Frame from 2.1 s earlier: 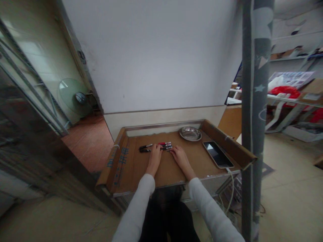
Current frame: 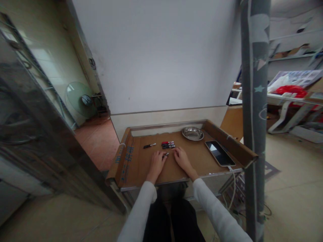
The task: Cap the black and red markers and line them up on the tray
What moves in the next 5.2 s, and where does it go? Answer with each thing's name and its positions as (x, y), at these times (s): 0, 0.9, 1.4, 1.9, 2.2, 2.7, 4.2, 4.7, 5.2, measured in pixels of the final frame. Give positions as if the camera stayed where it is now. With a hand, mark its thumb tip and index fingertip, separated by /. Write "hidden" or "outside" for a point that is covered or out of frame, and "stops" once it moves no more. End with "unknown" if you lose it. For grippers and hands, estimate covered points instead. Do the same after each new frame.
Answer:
black marker: (164, 155) (159, 152) (172, 154) (172, 147) (173, 148) hidden (169, 149) stops
left hand: (166, 157)/(166, 154) (160, 154)/(162, 152) (173, 155)/(175, 149) (170, 144)/(168, 141) (169, 143)/(169, 140) (178, 147)/(179, 143) (166, 149)/(168, 149) (171, 154)/(173, 152) (167, 151)/(169, 151)
right hand: (176, 152)/(172, 151) (173, 146)/(171, 145) (175, 148)/(172, 149) (177, 148)/(174, 147) (176, 148)/(173, 147) (180, 147)/(177, 147) (172, 154)/(167, 150) (176, 153)/(175, 153) (176, 150)/(175, 150)

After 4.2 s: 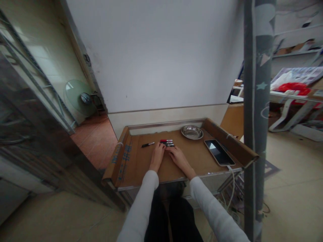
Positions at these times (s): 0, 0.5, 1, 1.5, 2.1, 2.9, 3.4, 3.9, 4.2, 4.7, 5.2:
black marker: (148, 145) (148, 145) (148, 145) (148, 145) (148, 145) (153, 149) (171, 148) (168, 147) (166, 155) (166, 150) (168, 152)
left hand: (164, 148)/(166, 148) (169, 153)/(171, 151) (165, 151)/(167, 150) (163, 150)/(164, 148) (161, 150)/(163, 148) (147, 155)/(148, 154) (171, 147)/(172, 146) (162, 143)/(161, 142) (159, 152)/(159, 151) (161, 153)/(165, 151) (163, 153)/(166, 152)
right hand: (171, 153)/(165, 149) (175, 152)/(173, 152) (175, 150)/(173, 149) (176, 150)/(174, 146) (175, 148)/(174, 146) (173, 148)/(171, 148) (177, 147)/(174, 147) (177, 149)/(175, 147) (178, 148)/(176, 146) (170, 156)/(166, 148) (174, 156)/(173, 155)

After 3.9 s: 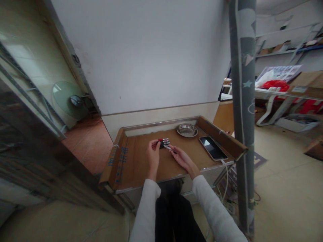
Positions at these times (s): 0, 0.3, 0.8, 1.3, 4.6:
black marker: (165, 146) (163, 154) (163, 149) (165, 151) (166, 150)
left hand: (159, 142)/(158, 141) (157, 152)/(156, 151) (158, 153)/(162, 150) (161, 152)/(164, 151) unknown
right hand: (174, 147)/(171, 146) (175, 146)/(173, 144) (168, 154)/(163, 147) (171, 154)/(170, 153) (174, 147)/(172, 147)

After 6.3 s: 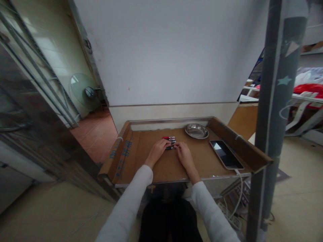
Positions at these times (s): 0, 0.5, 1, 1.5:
left hand: (169, 145)/(170, 145) (171, 148)/(171, 145) (173, 151)/(172, 150) (171, 147)/(171, 145)
right hand: (176, 146)/(174, 146) (174, 148)/(170, 147) (185, 145)/(181, 143) (177, 147)/(174, 140)

